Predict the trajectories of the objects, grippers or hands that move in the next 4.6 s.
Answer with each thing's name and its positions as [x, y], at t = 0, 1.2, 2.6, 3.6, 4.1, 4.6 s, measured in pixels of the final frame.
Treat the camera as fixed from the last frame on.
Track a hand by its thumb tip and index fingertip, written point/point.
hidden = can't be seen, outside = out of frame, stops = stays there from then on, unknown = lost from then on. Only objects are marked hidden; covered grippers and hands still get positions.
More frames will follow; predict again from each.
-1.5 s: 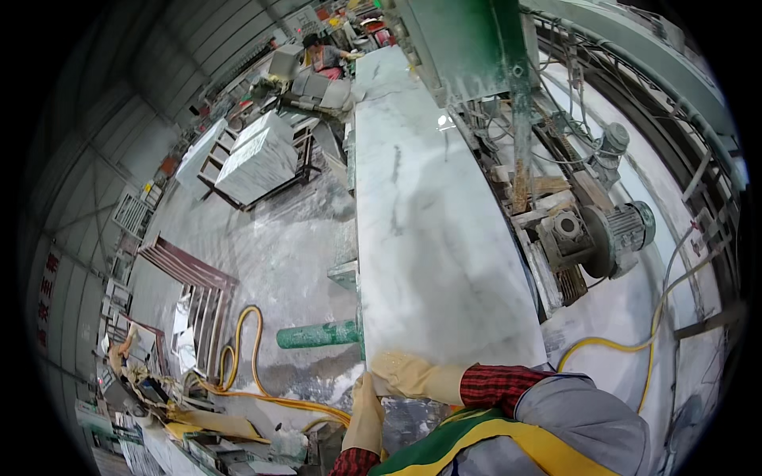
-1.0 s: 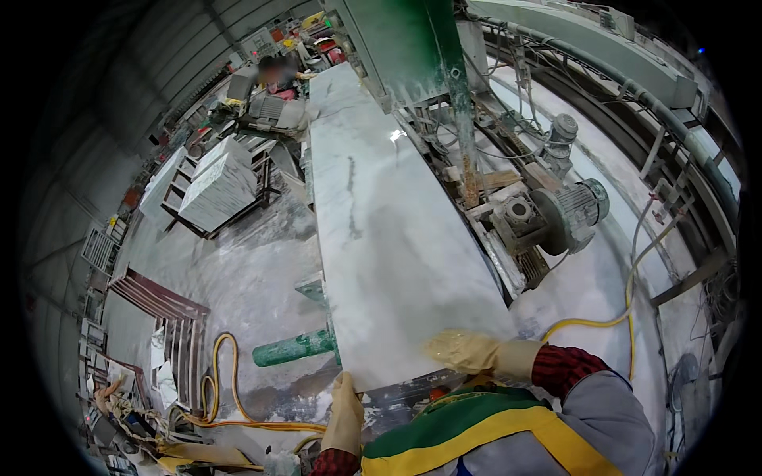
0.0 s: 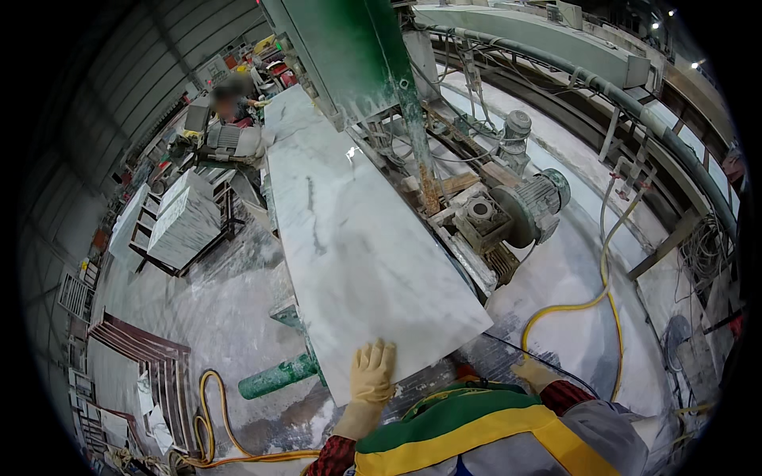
white marble slab with faint veins: [379, 303] [374, 296] [376, 288] [365, 288] [356, 301] [336, 331]
left hand: [390, 375]/[391, 345] [381, 370]/[383, 339] [391, 364]/[377, 330] [379, 357]/[380, 345] [366, 372]/[365, 362] outside
right hand: [512, 366]/[517, 369] [490, 367]/[494, 365] [483, 363]/[488, 365] [490, 369]/[493, 367] [497, 380]/[505, 376] [476, 379]/[484, 374]

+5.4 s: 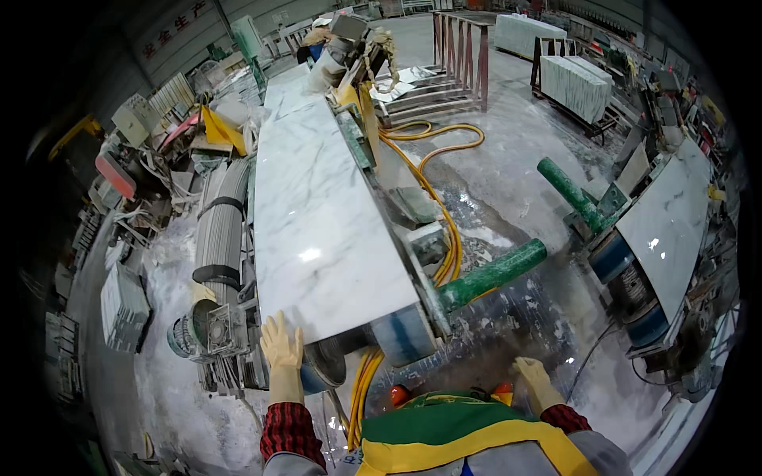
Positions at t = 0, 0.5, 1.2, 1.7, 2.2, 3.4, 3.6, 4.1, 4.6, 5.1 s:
white marble slab with dark specks: [330, 268] [306, 288] [310, 275] [314, 275] [316, 289] [314, 296] stops
left hand: [299, 331]/[278, 313] [300, 315]/[289, 298] [298, 317]/[288, 298] [298, 318]/[288, 299] [296, 321]/[287, 303] [298, 319]/[288, 304] [298, 320]/[288, 305] [297, 326]/[287, 310] stops
right hand: [519, 361]/[516, 362] [396, 298]/[391, 277] [365, 236]/[361, 215] [362, 226]/[360, 206] [367, 248]/[367, 227] [412, 332]/[406, 317] [404, 324]/[398, 308] [387, 308]/[383, 288] [391, 311]/[386, 291] [399, 314]/[393, 294]

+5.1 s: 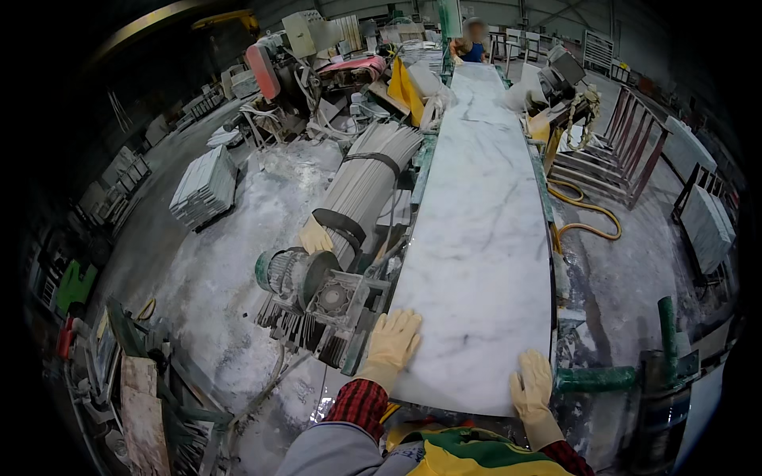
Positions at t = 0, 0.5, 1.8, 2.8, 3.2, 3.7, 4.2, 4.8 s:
white marble slab with dark specks: [472, 331] [472, 338] [469, 346] [459, 348] [465, 345] [480, 354] [474, 350] [538, 368]
left hand: [417, 337]/[416, 317] [417, 339]/[415, 320] [411, 350]/[411, 329] [399, 360]/[401, 338] [400, 368]/[404, 346] [428, 352]/[442, 331] [465, 264]/[447, 260] [511, 270]/[485, 258]
right hand: [516, 376]/[524, 357] [520, 394]/[524, 377] [520, 412]/[522, 399] [516, 442]/[537, 432] [478, 429]/[474, 443] [474, 422]/[470, 432] [464, 415]/[464, 418] [523, 442]/[513, 436]

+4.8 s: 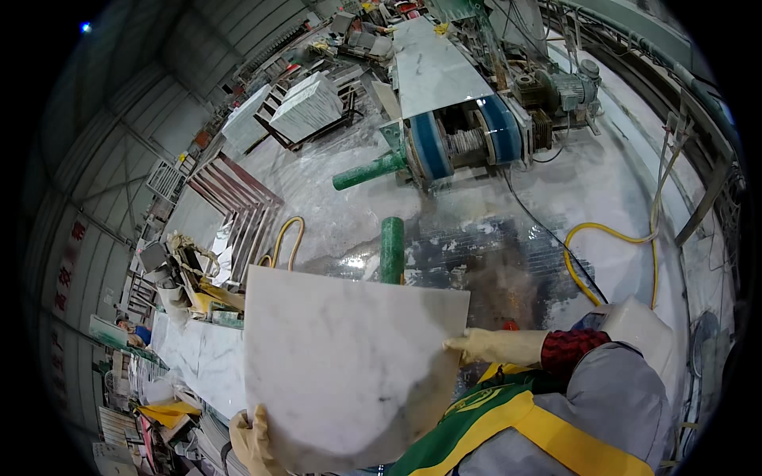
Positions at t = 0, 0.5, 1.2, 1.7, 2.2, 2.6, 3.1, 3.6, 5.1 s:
white marble slab with dark specks: [351, 363] [430, 186] [470, 170] [460, 151] [456, 143] [457, 139] [457, 139] [456, 135] [450, 124]
left hand: [257, 406]/[259, 417] [342, 256]/[355, 266] [407, 186]/[415, 201] [406, 176]/[412, 191] [405, 166]/[408, 180] [407, 161]/[411, 176] [404, 159]/[408, 171] [407, 161]/[409, 175] [435, 131]/[428, 122]
right hand: [443, 343]/[443, 348] [486, 150]/[482, 151] [521, 147]/[527, 150] [528, 154]/[530, 166] [527, 167]/[534, 178] [526, 161]/[536, 170] [527, 166]/[533, 172] [524, 157]/[529, 165] [460, 111]/[462, 97]

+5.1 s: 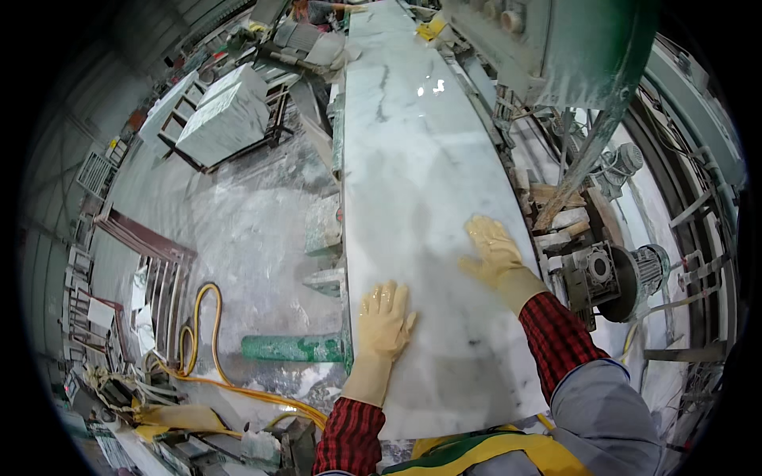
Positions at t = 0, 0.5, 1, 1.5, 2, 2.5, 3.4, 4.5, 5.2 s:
white marble slab with dark specks: [446, 327] [436, 334] [460, 336] [467, 362] [430, 365] stops
left hand: [415, 317]/[402, 288] [366, 410]/[363, 404] [349, 392]/[362, 384] [353, 385]/[360, 384] [309, 401]/[312, 392] outside outside outside outside
right hand: [464, 261]/[472, 224] [448, 258]/[456, 231] [380, 406]/[369, 388] [497, 387]/[492, 371] [560, 375]/[570, 360] [512, 400]/[514, 394] [504, 424]/[512, 416] outside outside

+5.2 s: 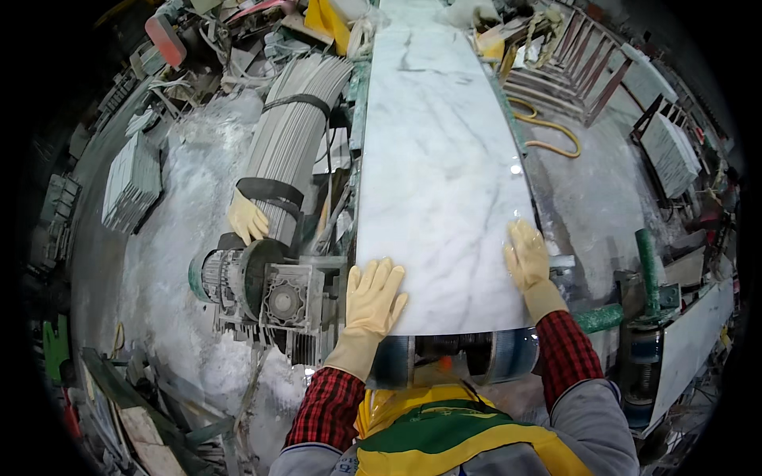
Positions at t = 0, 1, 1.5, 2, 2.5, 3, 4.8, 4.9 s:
white marble slab with long grey veins: [441, 250] [445, 256] [451, 258] [450, 263] [452, 268] [448, 273] [443, 290] [444, 291]
left hand: [403, 296]/[400, 268] [398, 302]/[396, 275] [398, 300]/[397, 276] [397, 303]/[395, 280] [398, 307]/[396, 284] [400, 314]/[398, 291] [401, 330]/[400, 307] [401, 331]/[399, 308]
right hand: [509, 248]/[514, 227] [502, 215]/[508, 196] [509, 284]/[517, 261] [511, 290]/[518, 268] [511, 295]/[519, 273] [514, 301]/[521, 278] [515, 313]/[523, 290] [515, 314]/[523, 291]

